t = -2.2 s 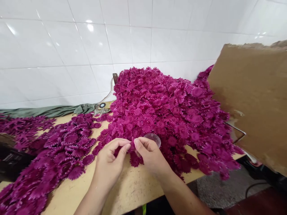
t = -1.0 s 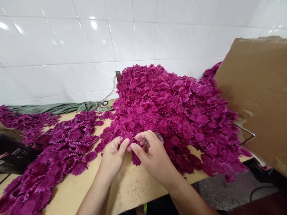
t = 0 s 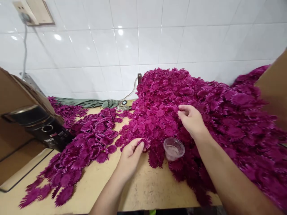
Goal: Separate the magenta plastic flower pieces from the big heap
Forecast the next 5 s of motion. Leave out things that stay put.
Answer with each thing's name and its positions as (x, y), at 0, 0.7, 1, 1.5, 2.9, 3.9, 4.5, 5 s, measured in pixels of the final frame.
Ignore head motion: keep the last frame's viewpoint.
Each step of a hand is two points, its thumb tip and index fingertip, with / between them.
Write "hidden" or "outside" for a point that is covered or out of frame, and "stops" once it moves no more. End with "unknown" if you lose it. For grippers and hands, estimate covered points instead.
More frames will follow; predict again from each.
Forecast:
small stack of magenta flower pieces: (144, 144) (145, 141) (144, 140) (144, 135) (144, 133) (145, 134) (122, 134) (108, 151)
left hand: (147, 144)/(149, 149) (147, 133)/(143, 143) (146, 131)/(147, 143) (146, 134)/(144, 142) (147, 132)/(145, 128) (147, 131)/(143, 139) (123, 133)/(125, 131) (108, 152)/(111, 148)
right hand: (178, 111)/(178, 108) (146, 140)/(146, 138) (146, 140)/(147, 141) (152, 126)/(153, 131) (159, 126)/(161, 121) (178, 111)/(180, 114) (127, 177)/(128, 167) (143, 139)/(140, 140)

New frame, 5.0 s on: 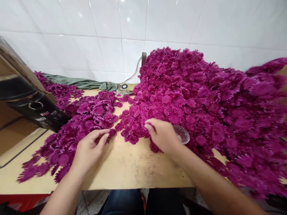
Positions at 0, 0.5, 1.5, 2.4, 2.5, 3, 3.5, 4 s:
clump of magenta flower pieces: hidden hidden hidden hidden (167, 127) (152, 126) (145, 128) hidden
left hand: (110, 135)/(111, 131) (125, 131)/(126, 132) (150, 135)/(153, 133) (157, 132)/(159, 129) (165, 131)/(165, 134) (154, 125)/(150, 136) (145, 115)/(151, 113) (139, 109)/(154, 105)
right hand: (147, 124)/(144, 125) (156, 121)/(153, 122) (175, 135)/(175, 135) (177, 121)/(175, 125) (172, 119)/(170, 123) (153, 119)/(160, 129) (146, 124)/(142, 127) (143, 108)/(138, 103)

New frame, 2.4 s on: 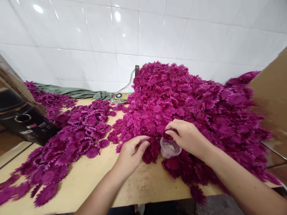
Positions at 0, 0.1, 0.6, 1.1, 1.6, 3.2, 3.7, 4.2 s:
clump of magenta flower pieces: hidden (158, 136) (143, 136) (136, 138) hidden hidden hidden hidden
left hand: (148, 142)/(150, 139) (155, 141)/(156, 143) (144, 135)/(141, 146) (136, 125)/(141, 123) (130, 120)/(145, 115) (126, 112)/(140, 108) unknown
right hand: (167, 130)/(165, 134) (162, 128)/(160, 132) (144, 129)/(150, 139) (137, 134)/(134, 137) (133, 119)/(130, 114) (144, 111)/(140, 103) (155, 110)/(140, 105) (149, 121)/(132, 116)

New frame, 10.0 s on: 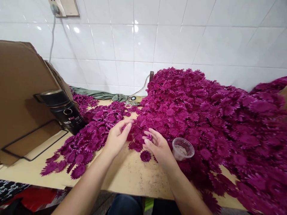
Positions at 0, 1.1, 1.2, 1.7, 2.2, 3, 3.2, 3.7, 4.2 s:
clump of magenta flower pieces: (128, 126) (107, 136) (122, 129) hidden hidden hidden hidden hidden hidden
bunch of magenta flower pieces: hidden hidden hidden (146, 127) (150, 130) (158, 134) (152, 133) (154, 132) hidden
left hand: (130, 123)/(133, 122) (111, 132)/(112, 130) (123, 132)/(123, 129) (144, 122)/(150, 119) (142, 115)/(157, 112) (146, 115)/(159, 111) (144, 113)/(158, 110) (142, 112)/(149, 109) (147, 114)/(152, 109)
right hand: (145, 138)/(147, 128) (149, 144)/(146, 137) (146, 133)/(144, 126) (146, 130)/(142, 118) (150, 122)/(150, 111) (163, 117)/(154, 110) (159, 122)/(152, 110) (158, 121)/(149, 109) (164, 120)/(150, 112)

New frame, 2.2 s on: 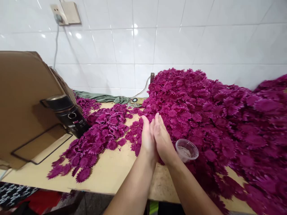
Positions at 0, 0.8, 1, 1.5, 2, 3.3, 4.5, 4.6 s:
bunch of magenta flower pieces: (153, 132) (161, 136) (154, 135) (157, 135) hidden (152, 134) (152, 132) (153, 131)
left hand: (144, 117)/(159, 113) (148, 117)/(161, 113) (146, 116)/(160, 112) (144, 115)/(151, 111) (149, 116)/(154, 111) (158, 138)/(156, 137) (155, 132)/(150, 135) (155, 132)/(149, 137)
right hand: (152, 125)/(152, 113) (166, 120)/(156, 112) (162, 124)/(154, 112) (161, 124)/(151, 111) (167, 122)/(152, 114) (154, 132)/(154, 130) (156, 127)/(158, 128) (157, 125)/(158, 126)

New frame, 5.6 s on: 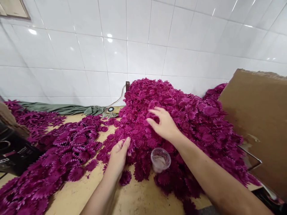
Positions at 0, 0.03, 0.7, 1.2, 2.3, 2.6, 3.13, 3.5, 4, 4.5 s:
bunch of magenta flower pieces: (130, 147) (132, 147) (136, 149) (136, 144) (132, 152) (131, 149) (130, 155) (129, 154) (131, 149) (133, 149)
left hand: (133, 139)/(130, 147) (134, 138)/(131, 147) (141, 144)/(135, 153) (141, 144)/(138, 150) (137, 148)/(136, 148) (135, 144)/(133, 151) (137, 150)/(132, 156) (132, 142)/(134, 152) (138, 149)/(135, 151) (139, 148)/(135, 156)
right hand: (147, 121)/(146, 116) (143, 125)/(142, 121) (149, 115)/(150, 113) (138, 132)/(138, 136) (148, 120)/(148, 116) (132, 145)/(131, 141) (150, 119)/(149, 118) (130, 147)/(128, 148) (147, 124)/(148, 117) (136, 140)/(137, 141)

